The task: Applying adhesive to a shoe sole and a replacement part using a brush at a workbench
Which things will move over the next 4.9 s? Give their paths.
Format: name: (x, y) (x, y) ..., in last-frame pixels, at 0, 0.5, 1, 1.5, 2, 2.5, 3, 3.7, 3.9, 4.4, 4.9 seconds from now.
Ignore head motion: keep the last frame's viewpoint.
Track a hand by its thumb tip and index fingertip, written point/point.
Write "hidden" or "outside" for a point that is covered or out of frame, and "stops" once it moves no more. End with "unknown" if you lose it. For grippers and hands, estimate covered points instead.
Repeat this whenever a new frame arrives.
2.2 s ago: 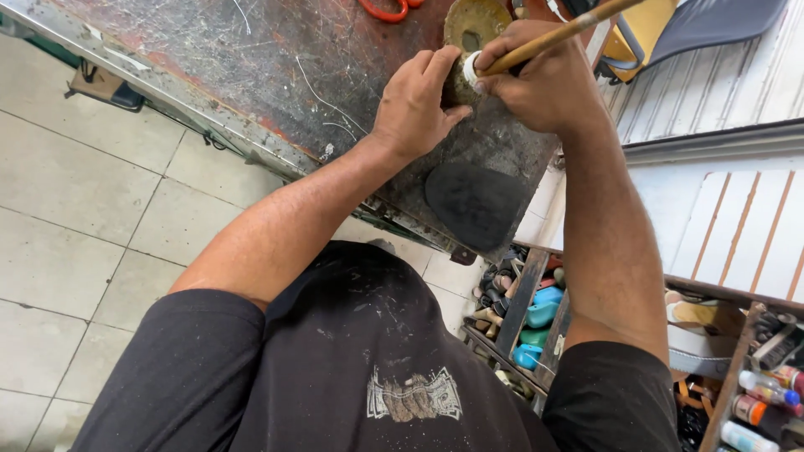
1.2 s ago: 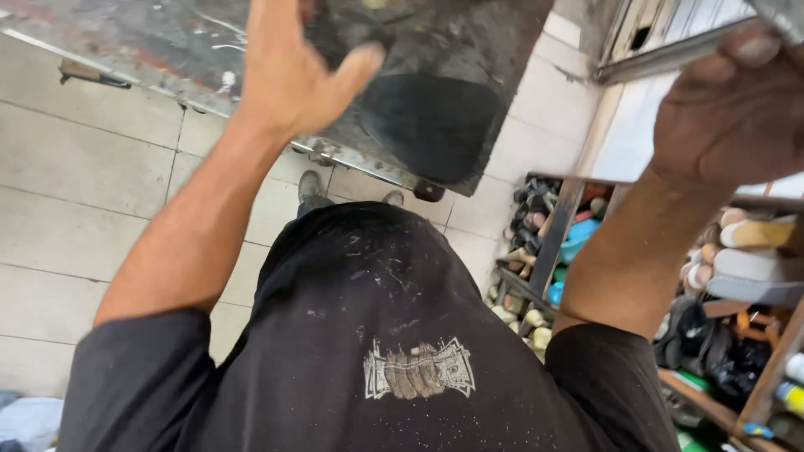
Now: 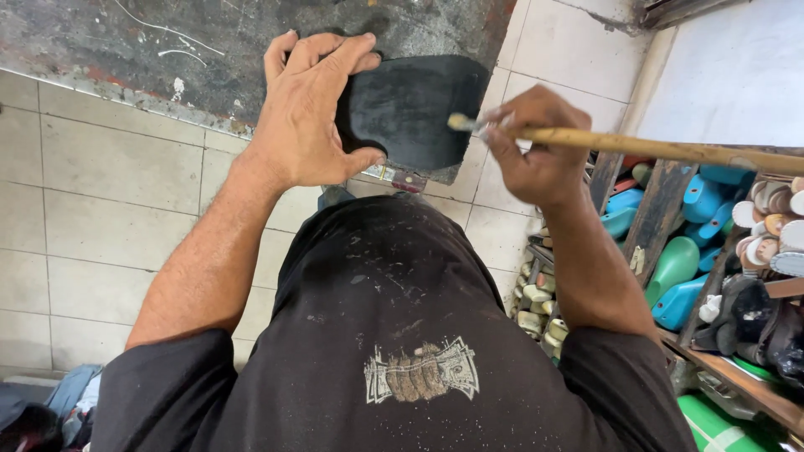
long wooden-handled glue brush: (628, 146) (626, 54) (630, 44) (602, 195) (622, 100) (632, 64) (592, 217) (691, 114) (719, 102) outside outside
black rubber half sole: (412, 112) (410, 112) (413, 113) (411, 113) (414, 113) (415, 114) (415, 112) (413, 109) (375, 122) (247, 134) (296, 159)
left hand: (376, 165)/(366, 42) (375, 168)/(365, 47) (374, 165)/(369, 54) (377, 163)/(371, 58) (377, 166)/(371, 63) (376, 164)/(372, 66) (378, 158)/(371, 63) (375, 162)/(370, 65) (355, 181)/(324, 79) (237, 195)/(149, 146) (236, 182)/(258, 135)
right hand: (491, 119)/(509, 124) (495, 76)/(521, 73) (491, 42)/(511, 47) (475, 170)/(489, 174) (508, 93)/(530, 101) (491, 52)/(511, 58) (450, 176)/(464, 185) (557, 42)/(579, 57) (592, 52)/(609, 58) outside outside

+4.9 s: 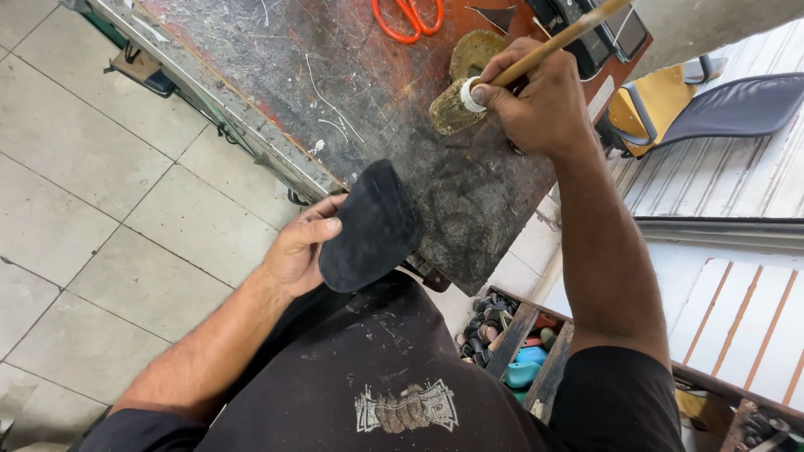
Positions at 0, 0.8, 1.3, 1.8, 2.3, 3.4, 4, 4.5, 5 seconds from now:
long wooden-handled glue brush: (559, 41) (594, 99) (503, 279) (433, 362) outside outside outside (427, 442) (441, 424)
black rubber half sole: (371, 229) (339, 238) (367, 285) (329, 358) (239, 402) (287, 397) (301, 349) (298, 389) (297, 425)
left hand: (337, 229)/(359, 201) (243, 231)/(326, 205) (256, 329)/(335, 232) (198, 426)/(286, 294) (81, 450)/(201, 345) outside/(260, 305) outside/(256, 280) outside/(258, 304) outside/(258, 333)
right hand: (478, 88)/(487, 85) (575, 88)/(567, 91) (452, 287)/(467, 278) (346, 372)/(371, 364) outside outside outside (376, 443)/outside (319, 414)/(352, 420)

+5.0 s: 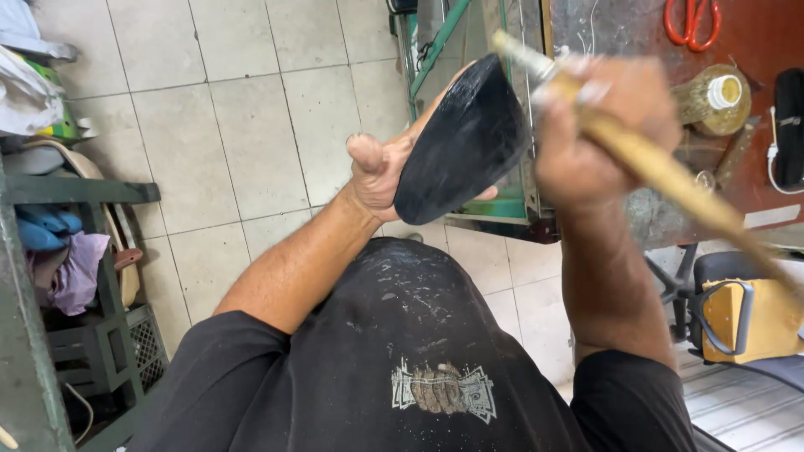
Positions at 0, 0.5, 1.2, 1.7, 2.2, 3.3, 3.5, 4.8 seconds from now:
long wooden-handled glue brush: (647, 161) (663, 132) (646, 66) (627, 73) (560, 191) outside outside (710, 149)
black rubber half sole: (462, 142) (446, 153) (434, 131) (434, 121) (442, 106) (561, 130) (576, 118) (504, 141)
left hand: (354, 148)/(477, 72) (330, 162)/(456, 80) (329, 109)/(439, 69) (325, 92)/(441, 72) (332, 62)/(440, 60) (542, 43)/(585, 111) (555, 65)/(572, 91) (451, 80)/(514, 89)
right hand: (545, 97)/(567, 119) (544, 93)/(556, 103) (521, 27)/(549, 30) (523, 45)/(554, 50) (442, 170)/(452, 179) outside (781, 93)/(781, 81) (676, 145)/(677, 130)

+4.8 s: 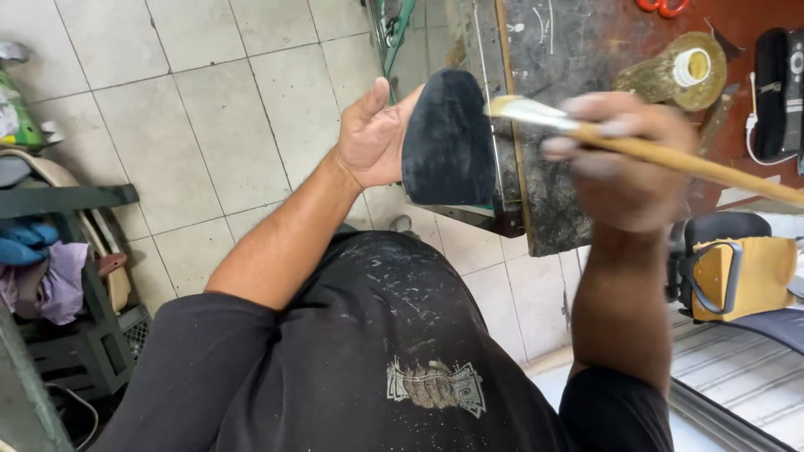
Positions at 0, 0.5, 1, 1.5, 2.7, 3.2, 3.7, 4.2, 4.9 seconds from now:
long wooden-handled glue brush: (647, 151) (576, 164) (554, 165) (577, 137) (574, 220) (576, 163) (610, 143) outside outside
black rubber half sole: (448, 141) (404, 140) (389, 155) (375, 153) (400, 152) (397, 147) (401, 138) (416, 111) (430, 113)
left hand: (380, 81)/(457, 82) (327, 116)/(396, 87) (334, 142)/(399, 99) (291, 148)/(394, 94) (307, 118)/(404, 98) (303, 122)/(402, 88) (293, 108)/(407, 88) (322, 74)/(430, 80) (319, 75)/(445, 87)
right hand: (614, 146)/(611, 131) (441, 116)/(462, 125) (418, 131)/(437, 139) (464, 95)/(482, 104) (442, 149)/(457, 164) (477, 92)/(476, 113) (509, 94)/(529, 106) outside/(794, 64) (760, 43)/(778, 37)

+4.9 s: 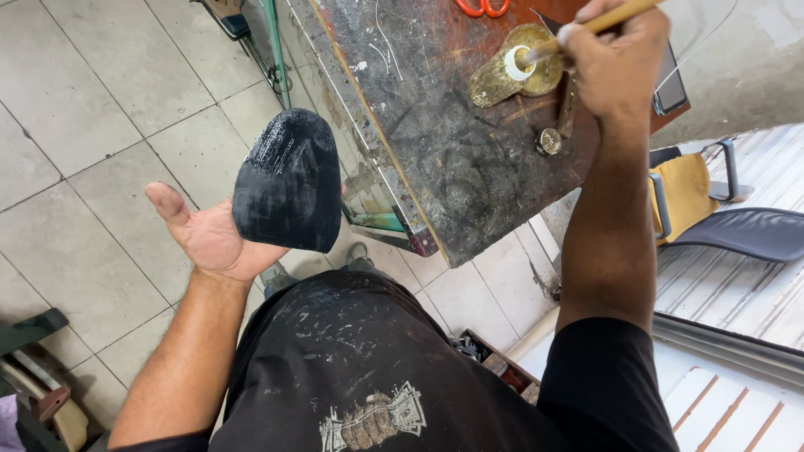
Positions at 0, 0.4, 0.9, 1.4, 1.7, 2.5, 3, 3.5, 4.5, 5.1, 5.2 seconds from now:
long wooden-handled glue brush: (609, 19) (659, 60) (460, 166) (435, 249) (404, 257) (391, 183) (418, 199) (369, 216) (415, 300) (399, 209) (441, 300)
black rubber half sole: (289, 183) (283, 181) (313, 186) (290, 192) (288, 198) (266, 215) (272, 211) (267, 199) (265, 198) (252, 199) (255, 188)
left hand: (152, 187)/(295, 155) (148, 189)/(295, 137) (183, 189)/(302, 121) (156, 216)/(287, 126) (158, 229)/(293, 144) (148, 274)/(285, 157) (132, 259)/(279, 157) (116, 219)/(268, 170) (151, 253)/(267, 141) (140, 244)/(269, 174) (139, 234)/(267, 171)
right hand: (566, 32)/(575, 26) (617, 50)/(623, 53) (362, 185)/(376, 168) (304, 207)/(318, 213) (279, 263)/(292, 265) (291, 164)/(300, 173) (318, 179)/(323, 198) (280, 243)/(290, 248) (287, 194)/(300, 218) (301, 196)/(312, 213) (286, 247)/(303, 264)

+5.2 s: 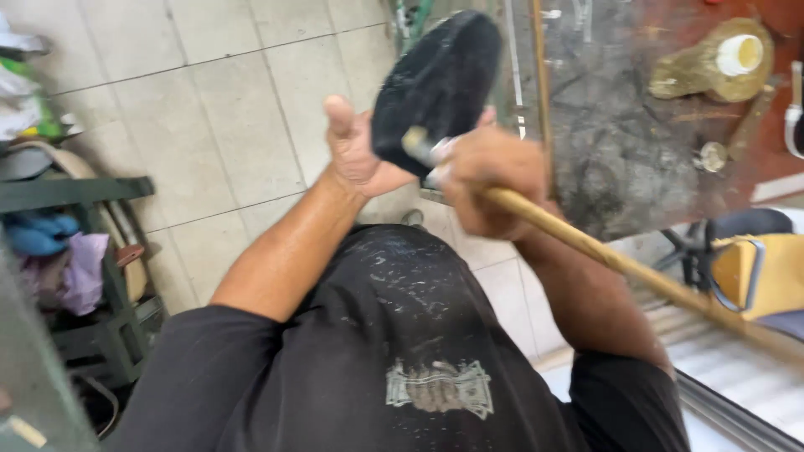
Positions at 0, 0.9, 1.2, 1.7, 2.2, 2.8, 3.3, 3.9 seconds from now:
long wooden-handled glue brush: (609, 257) outside outside outside (612, 190) (558, 244) (506, 292) (511, 237)
black rubber half sole: (435, 97) (440, 123) (451, 126) (442, 130) (427, 139) (352, 121) (358, 125) (361, 134)
left hand: (327, 106)/(444, 87) (351, 102)/(457, 78) (362, 105)/(466, 85) (358, 108)/(462, 89) (335, 125)/(431, 108) (262, 115)/(377, 87) (287, 129)/(357, 96) (285, 131)/(367, 108)
right hand: (459, 160)/(465, 183) (740, 48)/(748, 45) outside outside (457, 161)/(484, 169) (415, 185)/(415, 202) (389, 177)/(392, 189) (411, 133)/(404, 156)

